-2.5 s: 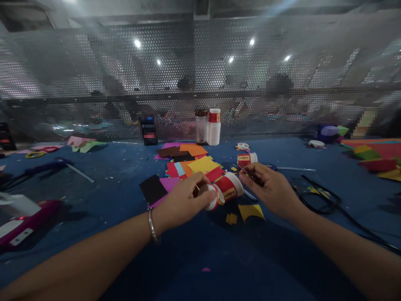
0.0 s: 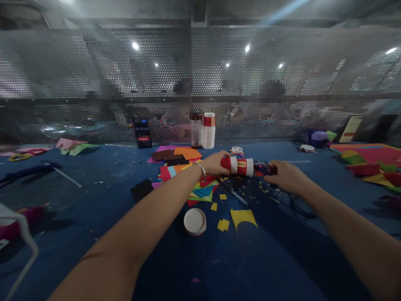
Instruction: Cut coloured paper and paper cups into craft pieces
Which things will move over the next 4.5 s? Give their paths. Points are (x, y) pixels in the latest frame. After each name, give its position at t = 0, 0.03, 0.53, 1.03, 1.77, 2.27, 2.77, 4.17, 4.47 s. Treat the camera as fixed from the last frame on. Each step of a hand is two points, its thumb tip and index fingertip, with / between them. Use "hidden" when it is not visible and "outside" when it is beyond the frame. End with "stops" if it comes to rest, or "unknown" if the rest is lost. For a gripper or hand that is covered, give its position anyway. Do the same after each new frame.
red and white paper cup body: (229, 165) (229, 165) (243, 163) hidden hidden (242, 163) stops
left hand: (229, 176)/(231, 158) (230, 176)/(232, 157) (258, 176)/(243, 154) (250, 167)/(238, 153) unknown
right hand: (264, 177)/(268, 176) (264, 177)/(267, 176) (266, 176)/(270, 174) (271, 176)/(276, 174) (267, 176)/(271, 174) (261, 176)/(264, 175) (263, 170)/(268, 172) (240, 190)/(244, 189) (239, 189)/(244, 188)

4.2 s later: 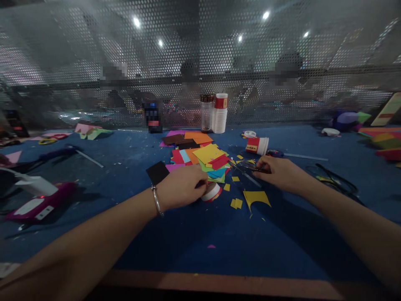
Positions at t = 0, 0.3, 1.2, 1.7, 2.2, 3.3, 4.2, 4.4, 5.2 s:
shallow paper cup base: (212, 191) (221, 197) (224, 173) (228, 176) (229, 178) (221, 196) (217, 193) stops
left hand: (208, 183)/(205, 190) (227, 196)/(221, 184) (226, 187)/(226, 164) (237, 188)/(228, 169) (240, 189)/(235, 172) (224, 203)/(230, 187) (226, 195)/(224, 180) (204, 163)/(204, 157) (198, 152)/(196, 149)
right hand: (254, 173)/(258, 172) (253, 172)/(258, 171) (242, 167)/(246, 173) (236, 179)/(240, 183) (237, 179)/(244, 186) (246, 168)/(250, 170) (254, 172)/(258, 173) stops

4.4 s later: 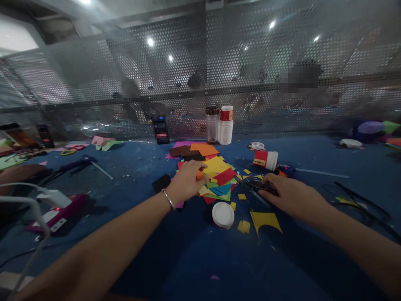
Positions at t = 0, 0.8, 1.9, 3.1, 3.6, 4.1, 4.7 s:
shallow paper cup base: (223, 215) (223, 215) (223, 215) (221, 175) (220, 173) (222, 175) (222, 178)
small scissors: (256, 183) (255, 184) (256, 184) (246, 192) hidden hidden (246, 190)
yellow paper square: (215, 167) (210, 163) (200, 171) (192, 170) stops
left hand: (208, 179)/(209, 172) (203, 166)/(201, 163) (212, 184)/(208, 169) (225, 184)/(223, 171) (225, 181)/(221, 170) (224, 182)/(223, 169) (227, 192)/(228, 171)
right hand: (261, 189)/(266, 191) (260, 190)/(265, 191) (261, 190)/(267, 192) (242, 203)/(240, 200) unknown

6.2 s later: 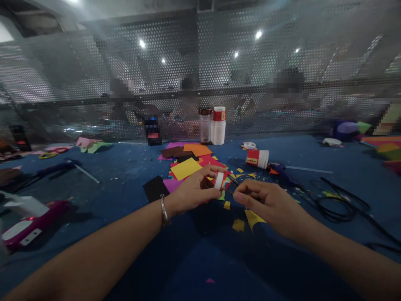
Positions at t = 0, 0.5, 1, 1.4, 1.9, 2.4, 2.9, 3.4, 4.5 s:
shallow paper cup base: (219, 181) (216, 179) (218, 183) (219, 184) (222, 196) (235, 213) (231, 205) (225, 188) (226, 195)
small scissors: (238, 184) (240, 185) (239, 185) (240, 187) (242, 188) (244, 193) (247, 185) (241, 182) (240, 190)
left hand: (225, 195)/(227, 175) (218, 193)/(224, 172) (219, 197)/(227, 176) (219, 198)/(228, 176) (225, 194)/(226, 201) (248, 216)/(242, 220) (228, 207)/(231, 212) (228, 193)/(229, 196) (225, 200)/(231, 202)
right hand: (233, 194)/(237, 206) (234, 190)/(238, 202) (233, 189)/(240, 203) (233, 188)/(238, 203) (231, 196)/(238, 197) (237, 197)/(246, 206) (233, 193)/(242, 198) (240, 185)/(243, 196) (236, 194)/(251, 207)

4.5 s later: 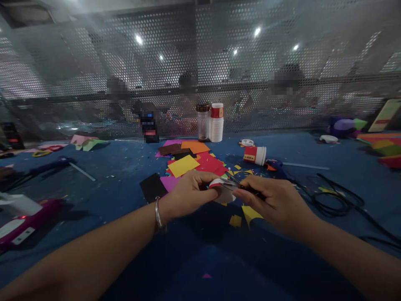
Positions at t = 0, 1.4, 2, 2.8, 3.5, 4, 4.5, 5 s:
shallow paper cup base: (222, 191) (225, 189) (235, 190) (215, 175) (214, 174) (216, 175) stops
small scissors: (237, 186) (243, 179) (248, 175) (238, 179) (233, 185) (230, 186) (231, 188) (234, 183)
left hand: (221, 196)/(227, 198) (226, 173)/(223, 192) (230, 180)/(223, 185) (220, 192)/(220, 165) (219, 186)/(220, 164) (217, 188)/(222, 166) (220, 189)/(223, 168) (218, 189)/(225, 170)
right hand: (233, 190)/(248, 203) (233, 183)/(233, 187) (236, 178)/(235, 182) (241, 170)/(240, 187) (229, 190)/(233, 204) (230, 190)/(231, 203) (229, 191)/(232, 206) (230, 188)/(235, 205)

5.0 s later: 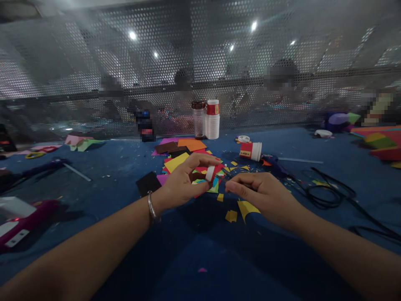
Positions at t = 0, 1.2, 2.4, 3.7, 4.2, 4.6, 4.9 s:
shallow paper cup base: (211, 174) (210, 174) (210, 174) (217, 205) (217, 184) stops
left hand: (213, 185)/(220, 166) (214, 187)/(221, 164) (213, 186)/(220, 164) (228, 208)/(225, 211) (223, 186)/(225, 189) (218, 189)/(221, 189) (216, 190)/(215, 195)
right hand: (225, 183)/(231, 200) (225, 183)/(232, 200) (225, 182)/(234, 201) (221, 197)/(231, 197) (228, 175)/(236, 187) (226, 182)/(233, 190) (226, 185)/(238, 195)

